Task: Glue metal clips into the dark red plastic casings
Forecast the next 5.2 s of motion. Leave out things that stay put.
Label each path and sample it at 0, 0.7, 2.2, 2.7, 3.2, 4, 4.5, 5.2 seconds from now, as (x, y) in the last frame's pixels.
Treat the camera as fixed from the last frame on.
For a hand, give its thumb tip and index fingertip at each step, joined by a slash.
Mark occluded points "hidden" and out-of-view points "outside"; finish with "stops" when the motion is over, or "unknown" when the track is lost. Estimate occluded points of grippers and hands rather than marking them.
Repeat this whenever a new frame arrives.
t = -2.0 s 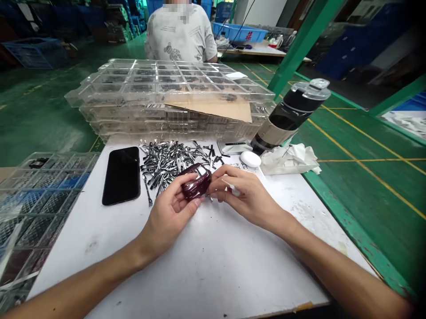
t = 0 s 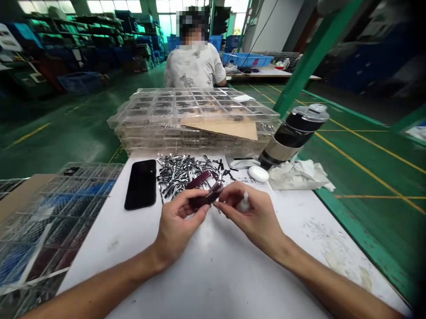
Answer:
dark red plastic casing: (205, 189) (206, 191) (217, 261) (197, 204) (201, 213) stops
small white glue bottle: (244, 203) (244, 206) (237, 221) (248, 189) (250, 181) (238, 188) (238, 188) (240, 191)
left hand: (209, 207)/(208, 193) (207, 210)/(210, 197) (216, 245)/(229, 259) (205, 196)/(199, 200) (210, 209)/(204, 211) stops
right hand: (217, 202)/(224, 202) (214, 207)/(222, 203) (229, 243)/(223, 222) (238, 191)/(230, 163) (242, 183)/(241, 172) (234, 189)/(232, 187) (234, 190)/(233, 188) (236, 192)/(236, 192)

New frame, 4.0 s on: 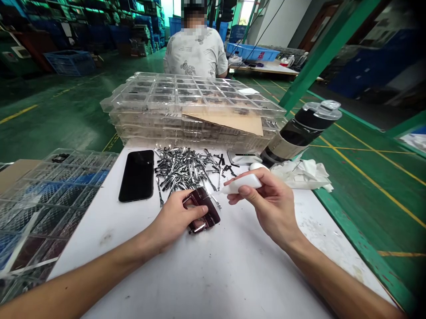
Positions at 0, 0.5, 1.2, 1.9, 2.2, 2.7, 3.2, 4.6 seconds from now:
small white glue bottle: (244, 183) (244, 184) (246, 187) (301, 171) (365, 158) (386, 163) (264, 197) (262, 199)
thin metal needle tool: hidden hidden hidden hidden hidden (323, 159) (221, 198) (224, 205)
right hand: (239, 185)/(237, 183) (240, 186)/(238, 184) (242, 188)/(241, 188) (294, 165)/(315, 167) (321, 151)/(328, 153) (337, 145)/(341, 152) (236, 190)/(239, 193) (233, 194)/(236, 200)

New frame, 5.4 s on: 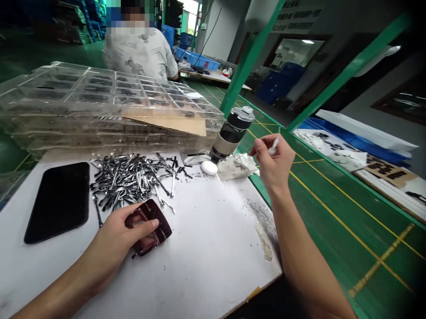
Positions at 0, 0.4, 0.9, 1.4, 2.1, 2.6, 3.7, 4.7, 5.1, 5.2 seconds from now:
dark red plastic casing: (149, 227) (150, 229) (143, 214) (151, 202) (147, 191) (151, 193) (157, 198) (163, 200) stops
small white glue bottle: (242, 165) (256, 154) (189, 204) (191, 221) (208, 187) (218, 168) (198, 188) (202, 199) (200, 190) (200, 190)
chrome metal clip strip: hidden hidden hidden hidden (177, 172) (189, 172) (165, 203) (168, 202) stops
left hand: (163, 218)/(157, 222) (165, 221)/(156, 228) (156, 209)/(155, 207) (138, 201)/(142, 184) (143, 194)/(143, 182) (148, 197)/(147, 186) (160, 218)/(159, 197) (156, 211)/(162, 200) stops

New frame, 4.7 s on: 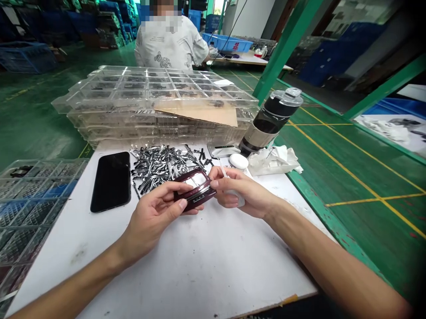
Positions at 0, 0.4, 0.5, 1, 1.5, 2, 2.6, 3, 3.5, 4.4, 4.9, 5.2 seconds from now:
small white glue bottle: (234, 192) (232, 183) (232, 183) (233, 184) (231, 182) (230, 180) (233, 186) (231, 190) (229, 179) (232, 186) (231, 184) (231, 182)

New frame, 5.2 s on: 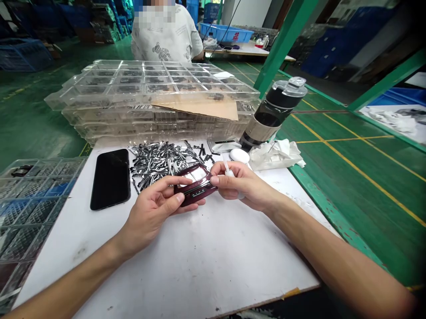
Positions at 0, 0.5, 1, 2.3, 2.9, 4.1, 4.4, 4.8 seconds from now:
dark red plastic casing: (196, 184) (199, 201) (180, 199) (183, 213) stops
small white glue bottle: (232, 177) (235, 192) (222, 171) (219, 171) (222, 172) (238, 160) (259, 148) (309, 136)
chrome metal clip strip: (198, 185) (202, 205) hidden hidden hidden hidden hidden hidden
left hand: (185, 192)/(192, 182) (179, 201)/(179, 167) (187, 200)/(186, 191) (192, 206)/(186, 202) (193, 204)/(186, 201) (190, 202)/(185, 201) (194, 203)/(187, 201) (195, 208)/(186, 195)
right hand: (211, 179)/(217, 182) (215, 183)/(218, 186) (216, 181)/(202, 159) (213, 173)/(211, 171) (218, 172)/(214, 172) (233, 163)/(231, 159) (254, 155)/(270, 144) (285, 133)/(283, 139)

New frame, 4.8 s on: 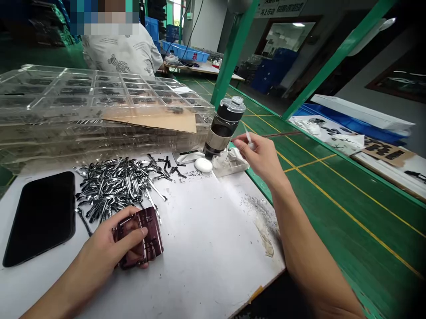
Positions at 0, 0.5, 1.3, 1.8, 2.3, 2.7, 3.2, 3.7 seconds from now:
small white glue bottle: (251, 144) (262, 142) (188, 191) (180, 206) (180, 208) (188, 194) (263, 140) (248, 146)
thin metal needle tool: hidden (232, 146) (155, 204) (156, 234) (156, 234) (160, 220) (239, 149) hidden
left hand: (155, 230)/(147, 215) (153, 229)/(147, 223) (150, 226)/(144, 224) (151, 226)/(145, 224) (151, 225)/(145, 223) (151, 226)/(145, 224) (157, 229)/(148, 216) (154, 224)/(144, 212)
right hand: (233, 142)/(234, 147) (238, 134)/(241, 142) (167, 192)/(171, 197) (162, 219)/(168, 223) (161, 221)/(167, 225) (171, 198)/(176, 202) (244, 132)/(251, 143) (223, 146)/(227, 141)

